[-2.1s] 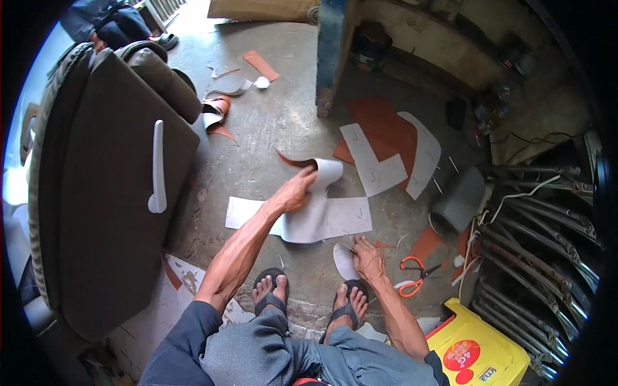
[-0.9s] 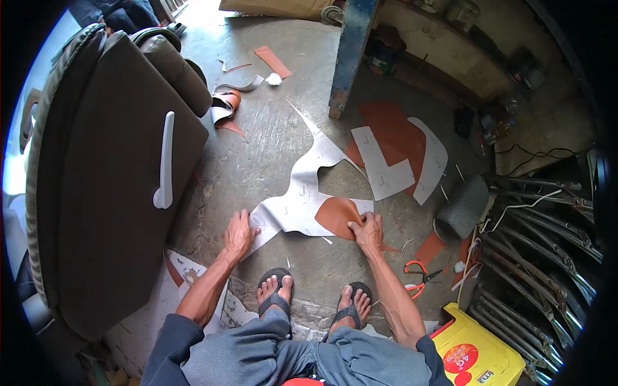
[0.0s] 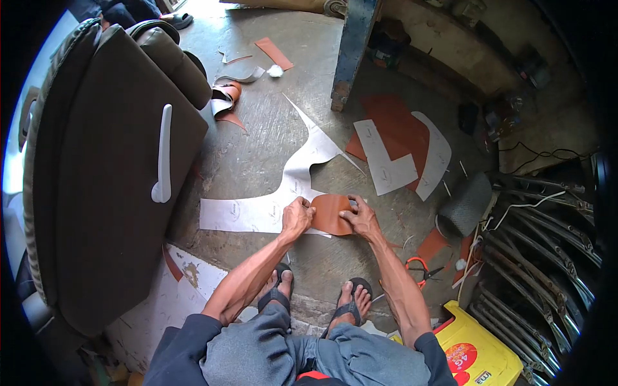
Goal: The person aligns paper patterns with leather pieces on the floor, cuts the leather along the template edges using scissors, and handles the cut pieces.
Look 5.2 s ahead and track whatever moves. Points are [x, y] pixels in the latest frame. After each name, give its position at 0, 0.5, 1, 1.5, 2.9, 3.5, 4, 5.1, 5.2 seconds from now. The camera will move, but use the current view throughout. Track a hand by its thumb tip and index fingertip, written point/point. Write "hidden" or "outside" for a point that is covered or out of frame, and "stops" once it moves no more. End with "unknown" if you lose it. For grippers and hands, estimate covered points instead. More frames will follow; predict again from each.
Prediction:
left hand: [313, 209]/[305, 204] [318, 192]/[318, 178] [312, 205]/[304, 204] [313, 210]/[305, 201] [316, 211]/[307, 202] [319, 212]/[307, 202] [311, 209]/[302, 199] [304, 208]/[295, 200] [304, 209]/[295, 201]
right hand: [342, 214]/[349, 197] [345, 202]/[346, 199] [346, 221]/[347, 219] [352, 218]/[356, 219] [357, 218]/[360, 222] [361, 218]/[364, 222] [353, 217]/[355, 220] unknown

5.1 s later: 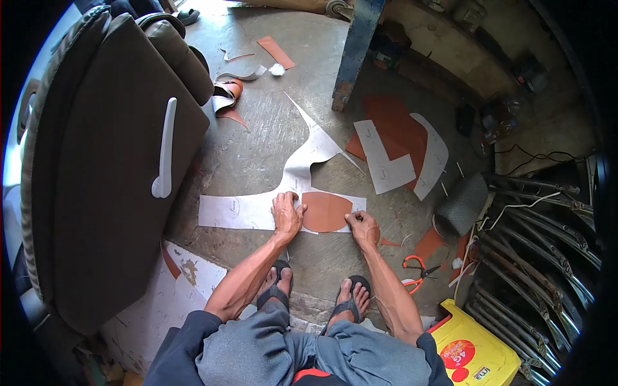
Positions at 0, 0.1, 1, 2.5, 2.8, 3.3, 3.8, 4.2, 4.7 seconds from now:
white-backed leather sheet: [289, 187] [289, 187] [289, 187] [289, 187] [285, 198] [294, 208] stops
rounded brown leather piece: [326, 211] [327, 212] [326, 212] [328, 209] [329, 211] [329, 211] [343, 209] stops
orange-handled scissors: [421, 273] [421, 273] [421, 273] [376, 279] [323, 267] [338, 262] [339, 258] [327, 249] [325, 246]
left hand: [304, 206]/[295, 198] [304, 207]/[295, 198] [304, 205]/[296, 198] [314, 224]/[326, 212] [271, 223]/[272, 205] [256, 232]/[253, 223] [329, 234]/[345, 218] [329, 240]/[346, 221] [328, 240]/[346, 221]

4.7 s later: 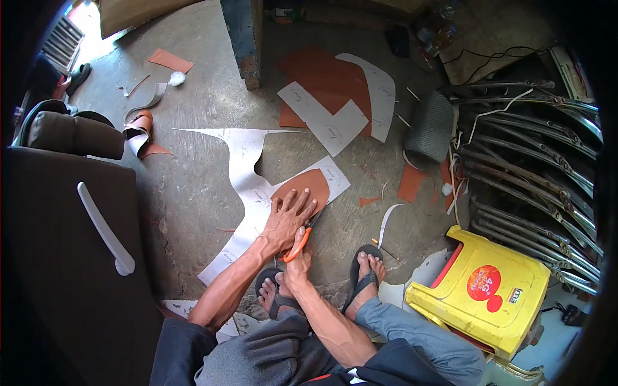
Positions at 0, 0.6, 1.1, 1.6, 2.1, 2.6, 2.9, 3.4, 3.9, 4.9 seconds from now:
white-backed leather sheet: [256, 207] [256, 207] [255, 206] [254, 204] [254, 200] [255, 199] [256, 197] [256, 197] [252, 192] [251, 200]
rounded brown leather piece: [304, 190] [304, 190] [304, 192] [303, 197] [304, 203] [304, 205] [304, 207] [304, 209] [301, 210] [293, 226]
orange-handled scissors: [303, 236] [306, 236] [319, 232] [331, 240] [333, 240] [334, 236] [333, 236] [334, 233] [337, 225] [339, 229]
left hand: [304, 228]/[313, 200] [306, 226]/[312, 200] [303, 223]/[311, 203] [298, 226]/[311, 208] [291, 229]/[308, 214] unknown
right hand: [300, 231]/[292, 230] [308, 228]/[294, 233] [319, 231]/[314, 244] [326, 238]/[325, 246] [329, 239]/[327, 249] [327, 237]/[328, 244] [326, 235]/[327, 243] [326, 232]/[327, 241] [322, 230]/[330, 237] [319, 233]/[330, 231]

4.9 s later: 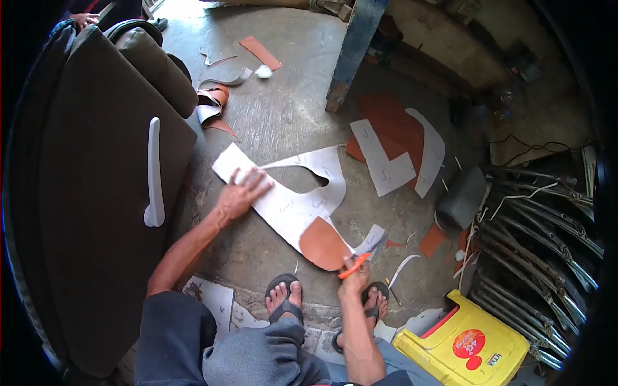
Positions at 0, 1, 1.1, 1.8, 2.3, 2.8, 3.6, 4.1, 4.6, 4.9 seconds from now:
white-backed leather sheet: [295, 207] [273, 216] [273, 215] [269, 217] [270, 218] [268, 221] [268, 223] [266, 224] stops
rounded brown leather piece: [324, 244] [291, 256] [288, 256] [286, 256] [285, 258] [283, 261] [278, 264] [275, 267] [275, 270] [272, 271]
orange-handled scissors: [361, 261] [324, 283] [326, 295] [312, 301] [311, 305] [309, 299] [306, 291] [303, 284] [303, 281] [300, 276]
left hand: [252, 195]/[270, 183] [296, 267]/[299, 266] [295, 269]/[297, 266] [294, 268]/[295, 266] [292, 269]/[295, 267] [289, 272]/[292, 268] [283, 276]/[287, 273] [281, 278]/[284, 274] [278, 281]/[284, 276] [276, 283]/[282, 276]
right hand: [345, 258]/[355, 259] [313, 285]/[317, 288] [318, 297]/[321, 304] [304, 305]/[307, 311] [304, 307]/[306, 313] [302, 300]/[305, 308] [297, 292]/[301, 299] [296, 286]/[301, 292] [296, 281]/[302, 290] [293, 275]/[300, 283]

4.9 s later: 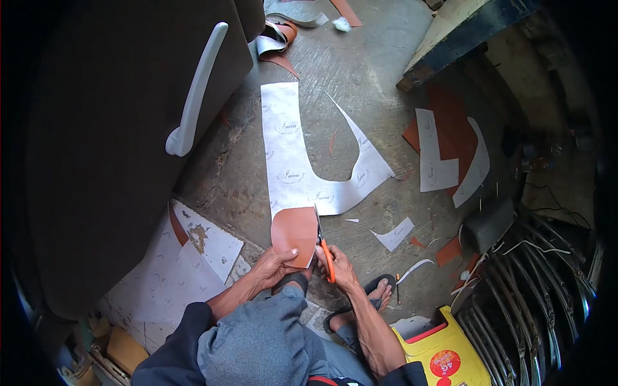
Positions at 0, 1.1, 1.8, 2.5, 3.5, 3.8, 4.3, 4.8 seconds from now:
white-backed leather sheet: [298, 184] [297, 185] [296, 185] [296, 187] [294, 188] [307, 184] [336, 180] [328, 182]
rounded brown leather piece: [295, 235] [294, 237] [293, 238] [291, 239] [291, 241] [301, 237] [294, 215] [285, 214]
orange-handled scissors: [323, 249] [324, 249] [323, 246] [322, 249] [319, 246] [328, 241] [331, 254] [334, 237]
left hand: [297, 250]/[302, 243] [296, 251]/[302, 244] [293, 251]/[300, 244] [293, 253]/[298, 246] [292, 255]/[298, 248] [300, 249]/[305, 241] [283, 228]/[285, 223] [273, 225]/[278, 217]
right hand: [318, 247]/[320, 257] [317, 250]/[318, 257] [315, 248]/[318, 256] [316, 251]/[319, 261] [312, 245]/[315, 257] [318, 241]/[321, 252] [327, 254]/[325, 260] [329, 241]/[333, 246]

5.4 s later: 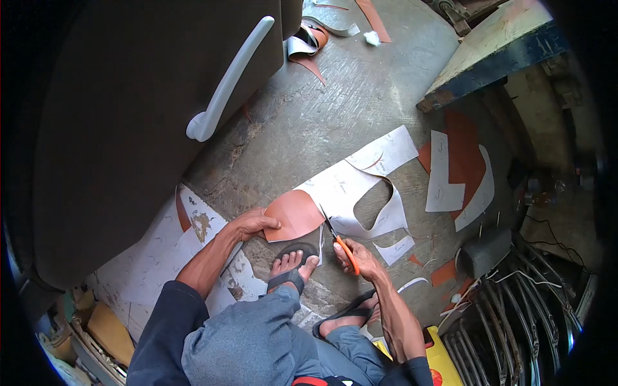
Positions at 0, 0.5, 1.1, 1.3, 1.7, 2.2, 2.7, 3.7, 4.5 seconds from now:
white-backed leather sheet: [340, 189] [340, 189] [339, 190] [336, 188] [333, 188] [343, 180] [394, 235] stops
rounded brown leather piece: [293, 215] [292, 216] [291, 218] [290, 218] [288, 220] [285, 218] [386, 191] [547, 111] [550, 120]
orange-handled scissors: [339, 242] [339, 243] [333, 236] [330, 230] [327, 227] [329, 215] [506, 154] [543, 218] [516, 225]
left hand: [279, 225]/[285, 218] [279, 226]/[285, 219] [278, 228]/[285, 221] [276, 228]/[284, 221] [273, 230]/[280, 225] [266, 230]/[272, 227] [333, 200]/[328, 186] [555, 113]/[543, 74] [555, 120]/[549, 86]
right hand: [335, 245]/[335, 252] [333, 249]/[339, 254] [327, 241]/[332, 247] [323, 235]/[329, 241] [319, 228]/[323, 235] [323, 217]/[325, 224] [458, 186]/[474, 156] [542, 218]/[530, 204] [523, 236]/[500, 200]

